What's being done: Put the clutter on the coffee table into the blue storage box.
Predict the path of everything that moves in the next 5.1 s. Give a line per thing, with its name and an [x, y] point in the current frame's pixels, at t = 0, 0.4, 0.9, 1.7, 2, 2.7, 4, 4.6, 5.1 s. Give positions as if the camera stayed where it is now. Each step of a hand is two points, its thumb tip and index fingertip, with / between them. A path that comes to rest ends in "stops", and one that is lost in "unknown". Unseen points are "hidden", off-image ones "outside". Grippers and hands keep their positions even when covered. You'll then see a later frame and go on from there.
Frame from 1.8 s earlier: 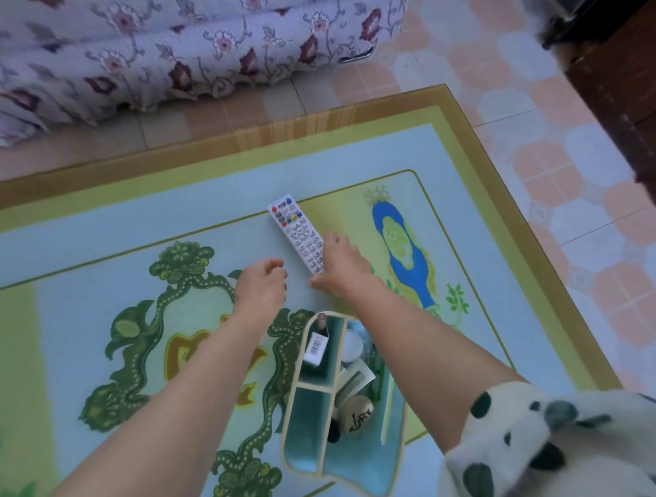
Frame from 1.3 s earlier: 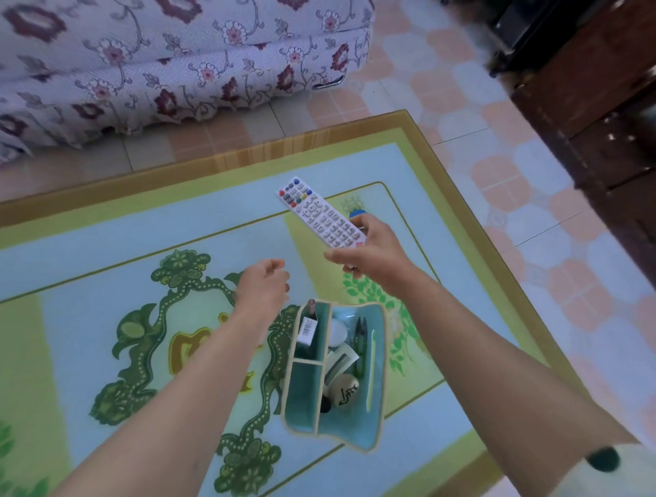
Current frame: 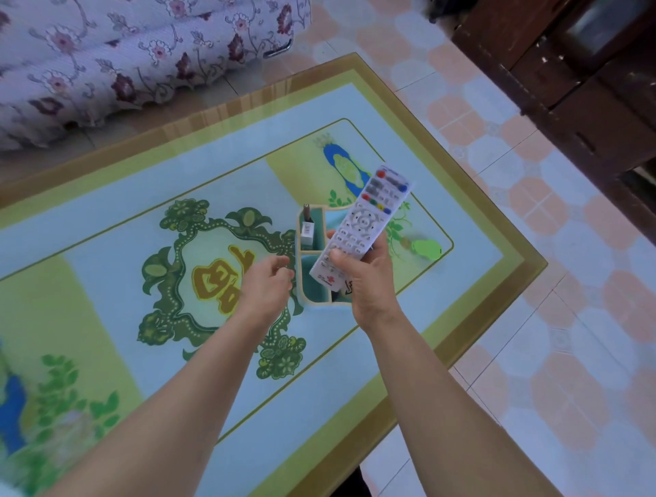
white remote control: [361, 227] [350, 246] [320, 272] [327, 257] stops
small green object: [427, 248] [427, 248] [427, 248] [427, 248] [433, 244] [418, 221] [476, 176] stops
blue divided storage box: [330, 256] [330, 256] [330, 256] [330, 256] [330, 256] [330, 256] [330, 256] [346, 248] [444, 197]
left hand: [282, 270]/[288, 258] [284, 268]/[294, 259] [278, 263]/[286, 253] [348, 192]/[353, 188] [400, 206]/[405, 202] [406, 190]/[406, 186] [291, 244]/[286, 227] [305, 253]/[313, 259] [417, 210]/[417, 216]
right hand: [330, 254]/[348, 223] [316, 263]/[344, 244] [309, 276]/[319, 284] [423, 221]/[424, 217] [442, 247]/[442, 235] [415, 221]/[425, 209] [374, 264]/[389, 242] [389, 268]/[380, 265] [486, 214]/[481, 214]

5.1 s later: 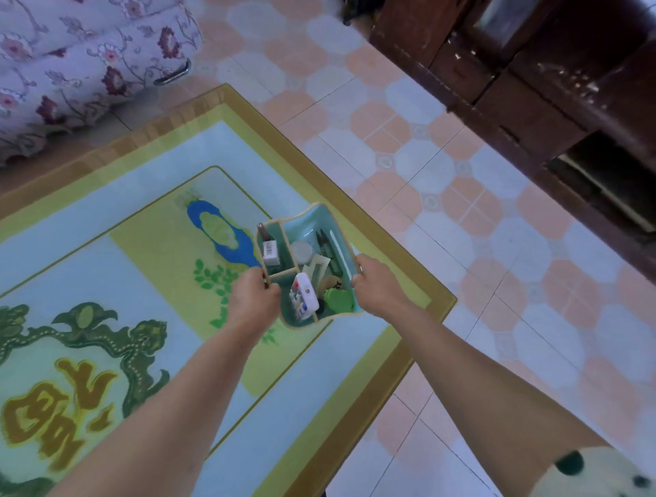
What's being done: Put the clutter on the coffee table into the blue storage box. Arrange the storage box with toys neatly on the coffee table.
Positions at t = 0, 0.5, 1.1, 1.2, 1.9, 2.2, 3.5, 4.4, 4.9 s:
blue divided storage box: [306, 265] [337, 197] stops
white box of toys: hidden hidden hidden hidden hidden hidden outside outside [81, 476]
left hand: [271, 290]/[278, 293] [318, 221]/[322, 223] [321, 211]/[319, 211] [320, 213]/[319, 210] [261, 196]/[257, 189] [118, 284]/[120, 272] outside outside outside
right hand: [360, 275]/[356, 276] [377, 194]/[368, 195] [373, 175]/[366, 193] [372, 175]/[365, 195] [307, 134]/[305, 152] [119, 251]/[127, 266] outside outside [181, 443]/[167, 456]

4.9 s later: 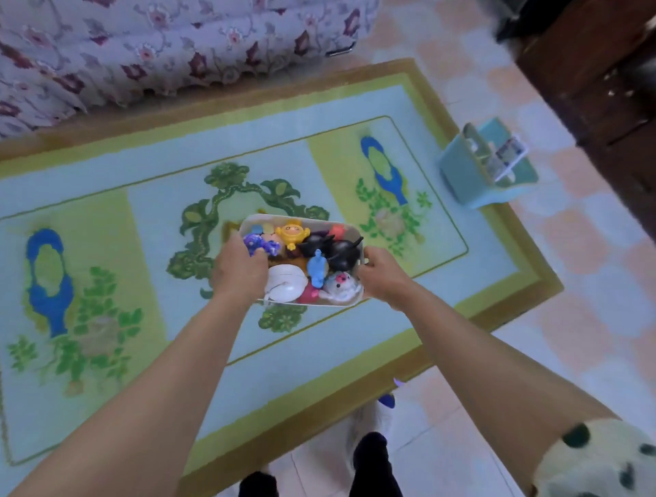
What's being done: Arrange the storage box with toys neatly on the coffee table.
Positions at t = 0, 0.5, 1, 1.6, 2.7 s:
white box of toys: [302, 260] [494, 266] [532, 256] [532, 238] [534, 234]
left hand: [255, 247]/[244, 240] [462, 243]/[454, 240] [504, 250]/[498, 248] [521, 235]/[511, 224] [521, 207]/[495, 198]
right hand: [361, 270]/[351, 275] [531, 296]/[526, 295] [556, 294]/[546, 287] [544, 280]/[537, 267] [548, 274]/[542, 263]

